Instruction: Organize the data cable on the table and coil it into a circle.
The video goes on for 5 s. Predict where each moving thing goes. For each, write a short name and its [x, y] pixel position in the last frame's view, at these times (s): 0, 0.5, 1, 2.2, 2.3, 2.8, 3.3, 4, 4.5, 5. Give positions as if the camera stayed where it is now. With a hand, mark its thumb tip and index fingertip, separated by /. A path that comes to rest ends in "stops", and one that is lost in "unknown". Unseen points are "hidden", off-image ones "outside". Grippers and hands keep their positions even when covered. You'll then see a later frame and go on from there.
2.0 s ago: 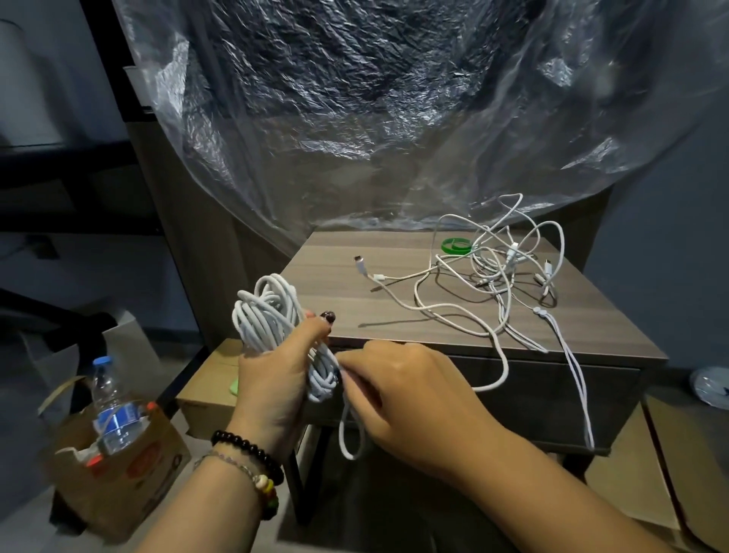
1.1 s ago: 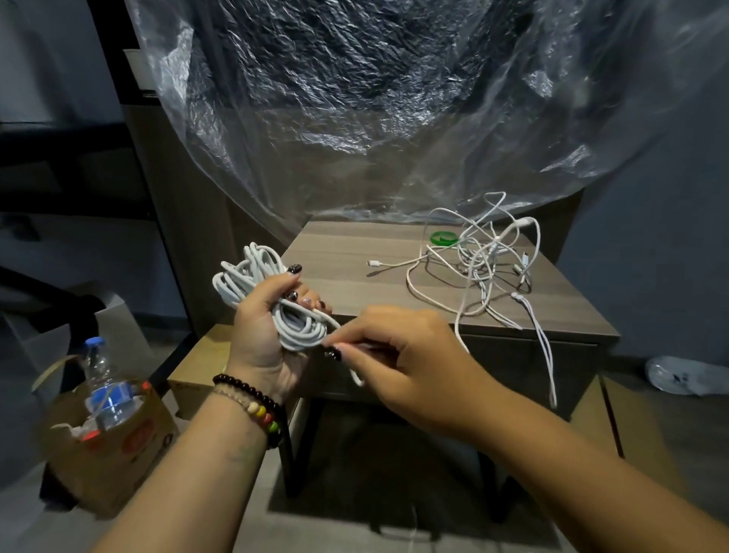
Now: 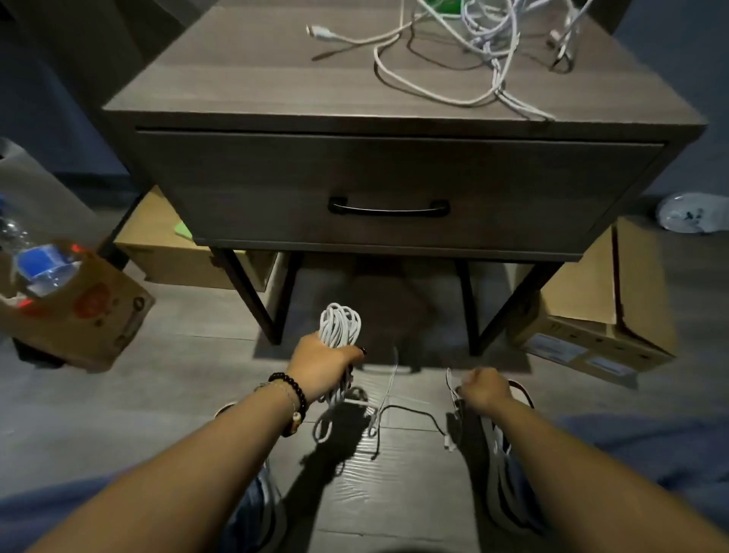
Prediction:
long thick white data cable: [337, 348] [341, 372] [335, 372] [307, 268] [280, 217] [240, 89] [254, 67] [301, 52] [284, 69] [218, 36]
short thin white cable: [454, 401] [448, 401] [404, 373] [447, 284] [457, 167] outside outside outside hidden hidden
tangled white cable: [487, 34] [487, 34] [487, 34] [487, 34] [487, 34] [487, 34] [487, 34] outside outside outside
left hand: [360, 353]/[352, 357] [357, 379]/[356, 379] [351, 378]/[352, 379] [351, 272]/[352, 260] [336, 219]/[339, 205] [301, 64]/[301, 79] [315, 37]/[306, 52] [361, 21]/[352, 30] [346, 24]/[338, 37] outside/[274, 16]
right hand: [461, 388]/[463, 391] [444, 398]/[450, 396] [392, 367]/[404, 376] [440, 240]/[477, 270] [455, 120]/[508, 157] outside outside outside [463, 43]/[434, 92] [366, 107]/[356, 174]

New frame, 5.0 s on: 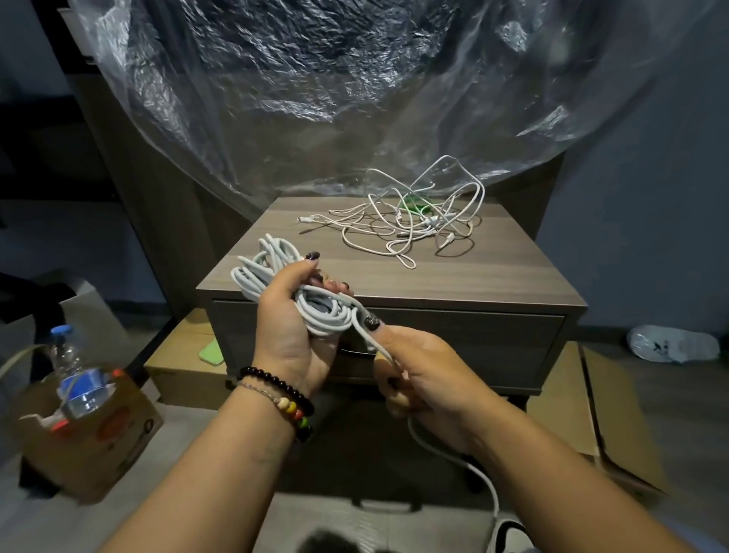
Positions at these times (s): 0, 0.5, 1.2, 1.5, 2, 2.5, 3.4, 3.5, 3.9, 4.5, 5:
long thick white data cable: [294, 287] [296, 286] [333, 285] [322, 283] [324, 301] [281, 291] [380, 360] [384, 361] [394, 367] [315, 311] [372, 347]
left hand: [320, 257]/[321, 278] [330, 255]/[326, 268] [368, 261]/[359, 279] [354, 262]/[348, 277] [361, 281]/[360, 297] [316, 266]/[311, 284] [433, 358]/[430, 355] [432, 391]/[440, 358] [430, 392]/[438, 372] [350, 305]/[357, 298] [418, 372]/[433, 342]
right hand: [365, 322]/[359, 351] [390, 319]/[392, 298] [432, 298]/[458, 326] [417, 326]/[422, 303] [388, 357]/[408, 355] [383, 361]/[389, 364] [405, 347]/[400, 335] [405, 348]/[403, 336] [416, 351]/[424, 335] [464, 305]/[450, 300] [427, 330]/[420, 364]

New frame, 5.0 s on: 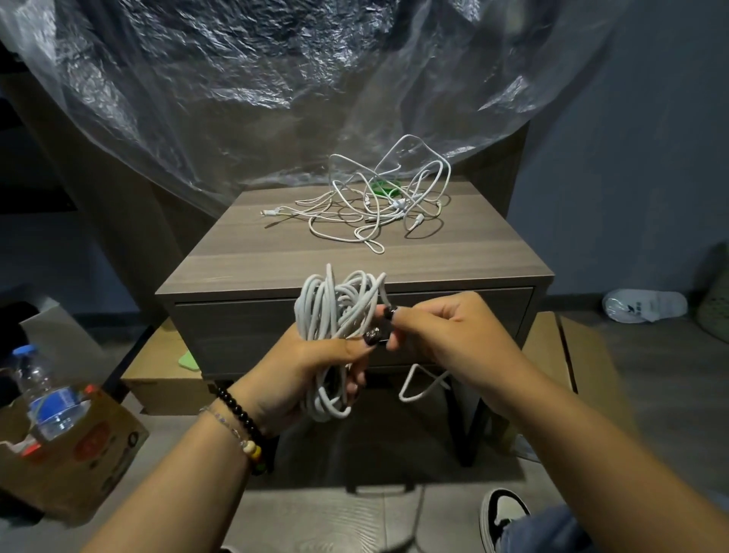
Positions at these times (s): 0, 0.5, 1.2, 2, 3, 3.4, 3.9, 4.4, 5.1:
long thick white data cable: [334, 336] [329, 331] [312, 316] [203, 285] [356, 362] [361, 363] [332, 344] [339, 364] [343, 348]
left hand: [379, 358]/[393, 325] [373, 337]/[377, 315] [341, 303]/[362, 284] [231, 257]/[234, 261] [411, 404]/[403, 334] [389, 401]/[401, 362] [377, 368]/[383, 328] [382, 402]/[404, 350] [391, 353]/[380, 352]
right hand: [390, 313]/[386, 349] [374, 338]/[378, 380] [364, 342]/[352, 366] [398, 324]/[392, 331] [377, 323]/[374, 321] [379, 314]/[380, 307] [391, 318]/[377, 283] [393, 340]/[388, 328] [419, 310]/[416, 307]

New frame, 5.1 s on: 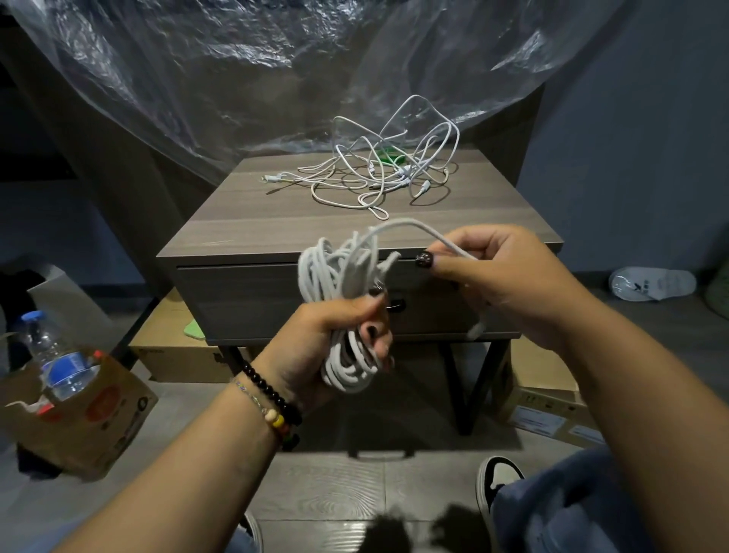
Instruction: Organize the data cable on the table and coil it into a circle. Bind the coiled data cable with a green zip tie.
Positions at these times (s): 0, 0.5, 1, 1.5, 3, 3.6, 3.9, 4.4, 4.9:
long thick white data cable: [345, 306] [320, 293] [312, 305] [319, 301] [222, 226] [240, 199] [236, 194] [214, 192] [227, 199]
green strap tie: [390, 156] [390, 156] [390, 156] [390, 156] [390, 156] [390, 156] [379, 152] [352, 143] [301, 125]
tangled white cable: [386, 168] [386, 168] [386, 168] [386, 168] [372, 170] [406, 189] [411, 190] [374, 177] [377, 171]
left hand: [394, 307]/[382, 311] [372, 303]/[360, 304] [364, 331]/[387, 288] [362, 306]/[370, 299] [252, 199]/[247, 207] [272, 178]/[268, 182] [269, 176]/[258, 182] [247, 172]/[240, 170] [261, 179]/[258, 184]
right hand: [424, 270]/[420, 267] [408, 250]/[395, 267] [383, 294]/[386, 324] [361, 315]/[372, 352] [369, 102]/[355, 100] [367, 133]/[380, 127] [375, 151]/[385, 147] [331, 96]/[308, 84] [320, 153]/[307, 115]

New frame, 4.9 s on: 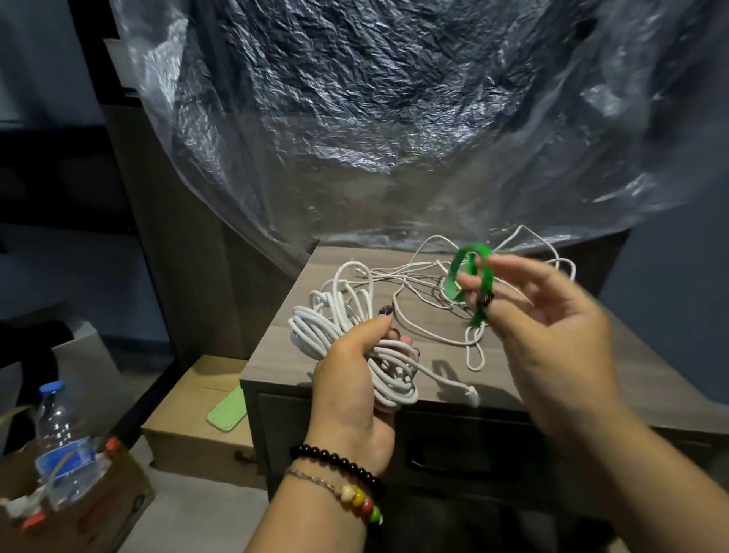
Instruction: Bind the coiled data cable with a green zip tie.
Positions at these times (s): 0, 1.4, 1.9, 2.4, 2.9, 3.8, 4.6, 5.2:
long thick white data cable: [355, 340] [429, 486] [492, 542] outside outside outside [492, 521] [517, 550]
green strap tie: [473, 279] outside hidden hidden hidden hidden outside outside
left hand: [395, 318]/[400, 332] [478, 510]/[471, 485] outside outside outside outside outside outside/[560, 535]
right hand: [474, 302]/[478, 267] [519, 534]/outside [602, 491]/[584, 422] outside/[487, 455] [486, 542]/[500, 542] [535, 515]/[528, 513] [568, 547]/[540, 531] outside/[524, 541]

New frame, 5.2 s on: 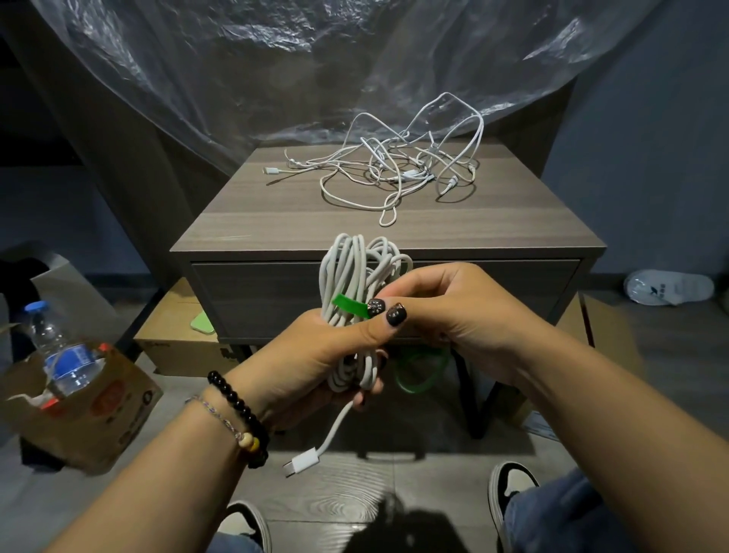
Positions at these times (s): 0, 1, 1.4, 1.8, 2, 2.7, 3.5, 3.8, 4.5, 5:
long thick white data cable: [357, 308] [325, 257] [352, 294] [381, 335] [397, 357] [390, 417] [396, 365] [399, 345] [392, 323] [405, 327]
green strap tie: [393, 331] [375, 262] [359, 285] [370, 335] [388, 375] [349, 324] [388, 306] [393, 305] [400, 325] [419, 323]
left hand: [415, 334]/[412, 312] [309, 217]/[375, 249] unknown
right hand: [381, 316]/[372, 309] [422, 278]/[407, 275] [410, 302]/[407, 299] [403, 339]/[411, 341] [413, 341]/[440, 350] [358, 348]/[339, 312] [398, 268]/[398, 304] [407, 276]/[411, 306] [428, 300]/[437, 338] [464, 328]/[446, 320]

